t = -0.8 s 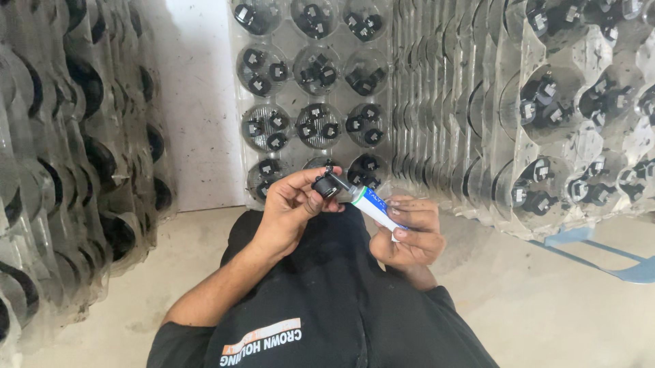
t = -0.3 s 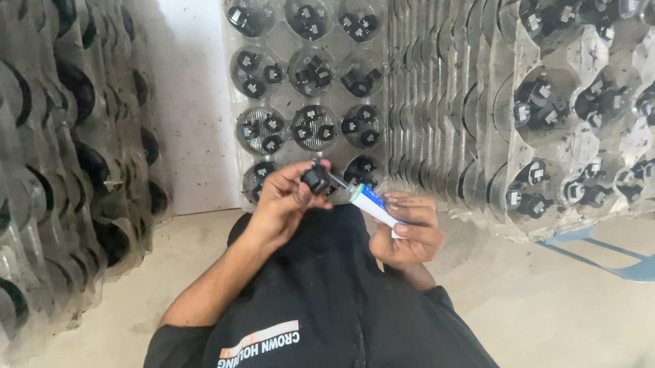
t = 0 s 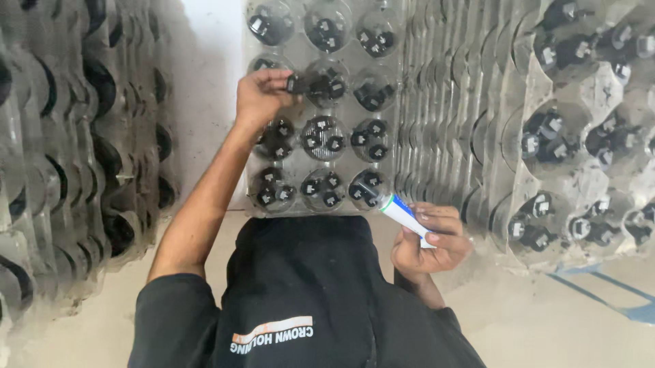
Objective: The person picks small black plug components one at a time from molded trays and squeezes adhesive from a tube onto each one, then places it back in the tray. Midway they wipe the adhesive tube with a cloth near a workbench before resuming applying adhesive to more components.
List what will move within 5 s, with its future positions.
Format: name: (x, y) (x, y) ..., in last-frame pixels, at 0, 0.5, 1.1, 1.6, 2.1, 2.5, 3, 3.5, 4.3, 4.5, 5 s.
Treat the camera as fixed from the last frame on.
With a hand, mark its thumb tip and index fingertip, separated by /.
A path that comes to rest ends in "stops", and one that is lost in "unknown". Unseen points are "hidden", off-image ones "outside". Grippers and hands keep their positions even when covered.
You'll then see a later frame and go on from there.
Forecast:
white and blue adhesive tube: (402, 215) (394, 192) (390, 191) (405, 186) (372, 229) (365, 247) (371, 252) (384, 253) (373, 245) (375, 236) (379, 212)
small black plug component: (297, 84) (283, 23) stops
small black plug component: hidden hidden hidden (272, 71) (312, 194) (316, 209) (321, 210) (328, 214) (327, 220) (324, 208) (254, 15)
left hand: (293, 98)/(291, 72) (286, 36)/(280, 17) (256, 29)/(257, 18) (272, 79)/(253, 68) (308, 202)/(312, 175) (310, 220)/(316, 190) (322, 223)/(321, 190) (332, 231)/(330, 196) (318, 226)/(333, 203) (314, 216)/(324, 196) (254, 26)/(249, 4)
right hand: (409, 219)/(434, 232) (400, 200)/(426, 205) (397, 198)/(420, 203) (413, 197)/(433, 191) (380, 236)/(409, 247) (376, 257)/(398, 271) (379, 257)/(401, 276) (388, 257)/(415, 278) (381, 249)/(403, 269) (383, 242)/(409, 260) (385, 220)/(407, 227)

